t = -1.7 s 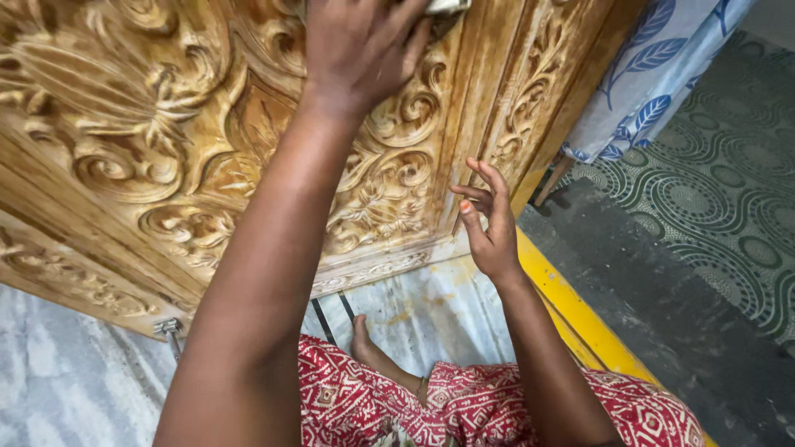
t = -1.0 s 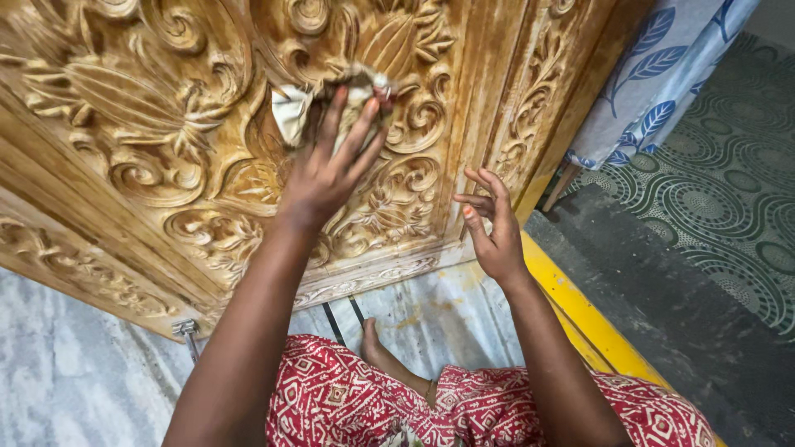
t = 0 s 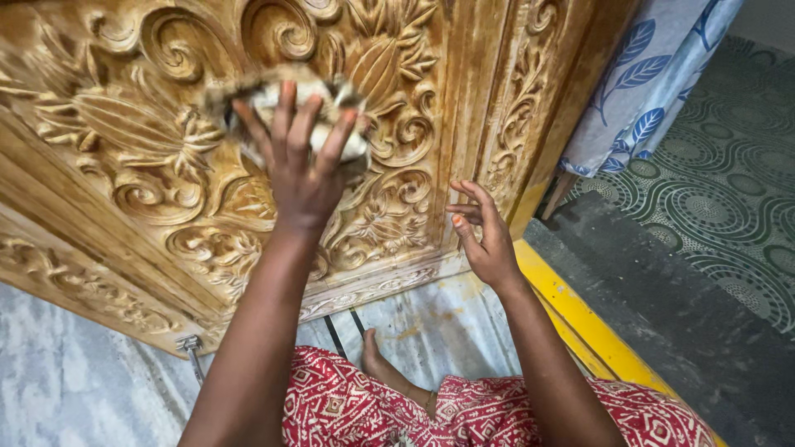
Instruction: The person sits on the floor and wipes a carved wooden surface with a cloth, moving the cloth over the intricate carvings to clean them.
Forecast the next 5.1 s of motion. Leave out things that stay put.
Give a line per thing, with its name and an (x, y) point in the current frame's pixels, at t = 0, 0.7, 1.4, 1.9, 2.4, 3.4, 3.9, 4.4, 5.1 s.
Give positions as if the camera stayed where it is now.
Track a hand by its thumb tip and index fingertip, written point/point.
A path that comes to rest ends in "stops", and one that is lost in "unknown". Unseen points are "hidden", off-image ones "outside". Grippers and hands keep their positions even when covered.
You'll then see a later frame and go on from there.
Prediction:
cream patterned cloth: (292, 120) (355, 50) (297, 224) (312, 115) (385, 41) (296, 200) (353, 127) (338, 155) (319, 188)
left hand: (348, 137)/(352, 112) (340, 65)/(400, 27) (312, 251)/(331, 219) (325, 118)/(372, 77) (410, 43)/outside (301, 224)/(323, 191) (368, 137)/(405, 106) unknown
right hand: (457, 217)/(466, 181) (463, 217)/(472, 181) (452, 222)/(460, 186) (455, 222)/(465, 186) (458, 221)/(466, 185) (451, 225)/(457, 190) (451, 229)/(457, 194) (447, 230)/(453, 196) (443, 234)/(448, 200)

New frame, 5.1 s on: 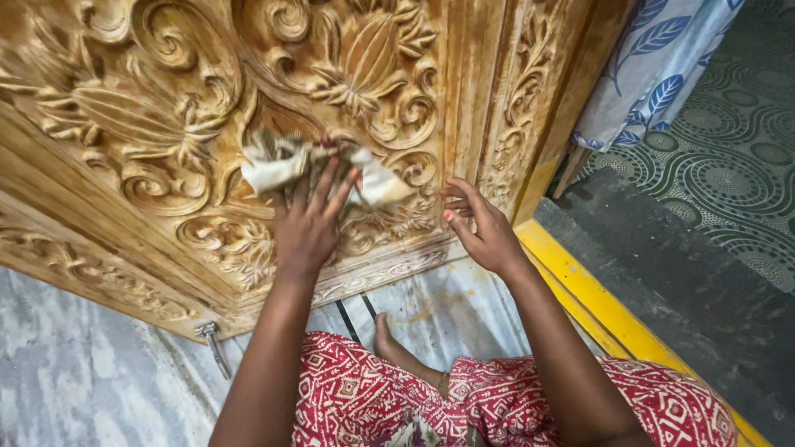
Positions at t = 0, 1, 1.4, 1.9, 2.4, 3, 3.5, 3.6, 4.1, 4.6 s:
cream patterned cloth: (320, 171) (380, 99) (418, 39) (431, 28) (329, 114) (428, 23) (410, 149) (384, 161) (360, 48) (468, 24)
left hand: (348, 207)/(355, 171) (375, 205)/(369, 198) (360, 205)/(347, 186) (360, 206)/(331, 186) (358, 211)/(324, 194) (356, 209)/(322, 190) stops
right hand: (447, 215)/(452, 180) (434, 67)/(450, 40) (339, 96)/(345, 23) (362, 45)/(356, 3) (307, 177)/(255, 150) (414, 55)/(399, 5) (395, 207)/(367, 177) (373, 211)/(337, 187) (334, 84)/(290, 55) (441, 59)/(429, 0)

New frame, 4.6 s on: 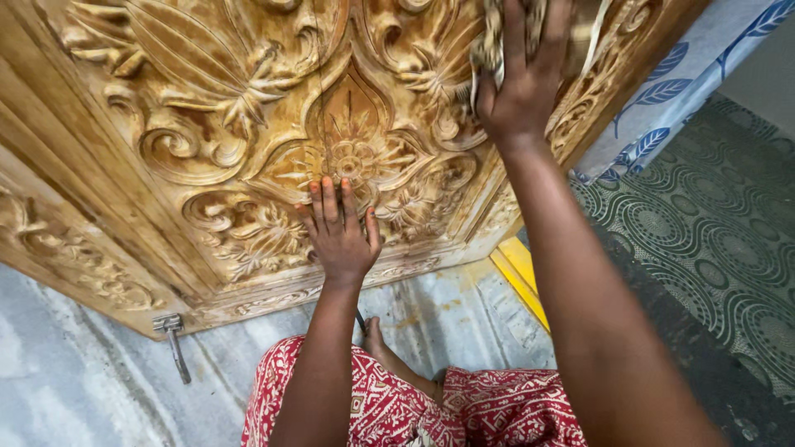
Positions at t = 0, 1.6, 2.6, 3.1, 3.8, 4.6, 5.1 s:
cream patterned cloth: (537, 43) (509, 47) (496, 183) (492, 155) (486, 106) (376, 144) (411, 115)
right hand: (490, 70)/(513, 10) (480, 43)/(482, 10) (443, 200)/(449, 174) unknown

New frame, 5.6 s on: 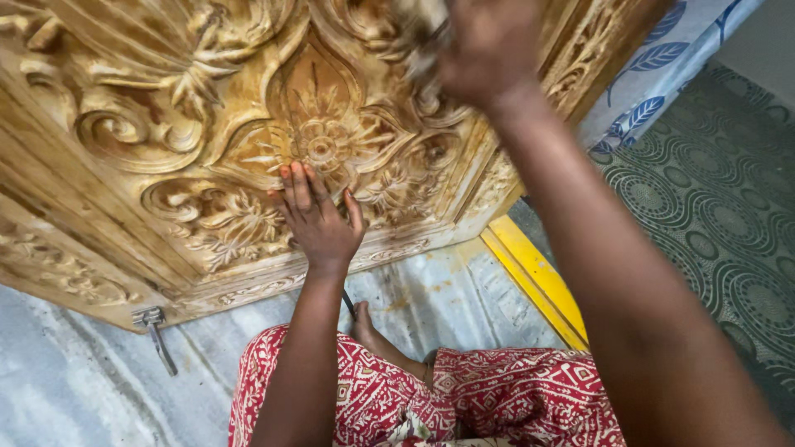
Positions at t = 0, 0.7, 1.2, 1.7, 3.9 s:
cream patterned cloth: (429, 43) (380, 120) hidden hidden (428, 50)
right hand: (402, 61)/outside (351, 141)/(332, 116) unknown

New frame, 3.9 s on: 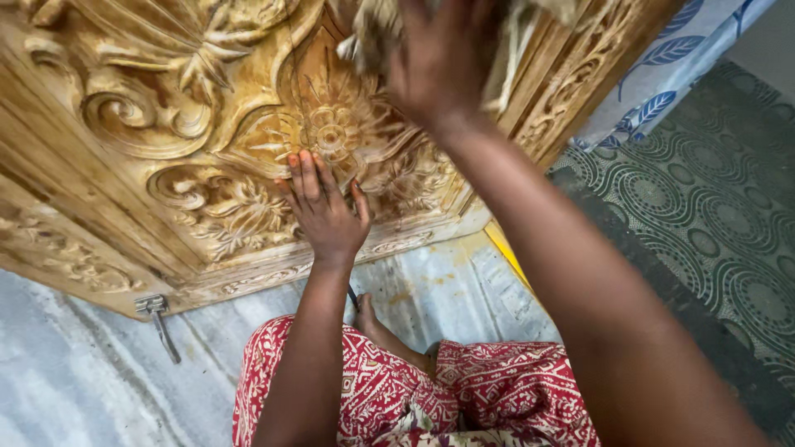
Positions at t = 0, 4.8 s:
cream patterned cloth: (441, 37) outside
left hand: (351, 183)/(314, 156) (489, 4)/outside
right hand: (389, 41)/outside (526, 26)/outside

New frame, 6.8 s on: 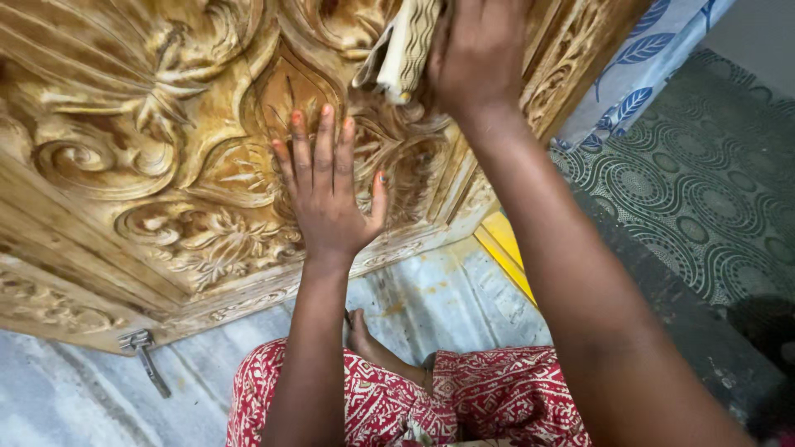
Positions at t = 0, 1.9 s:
cream patterned cloth: (416, 47) outside
left hand: (375, 172)/(345, 119) (512, 31)/(539, 13)
right hand: (451, 26)/outside (489, 185)/(550, 110)

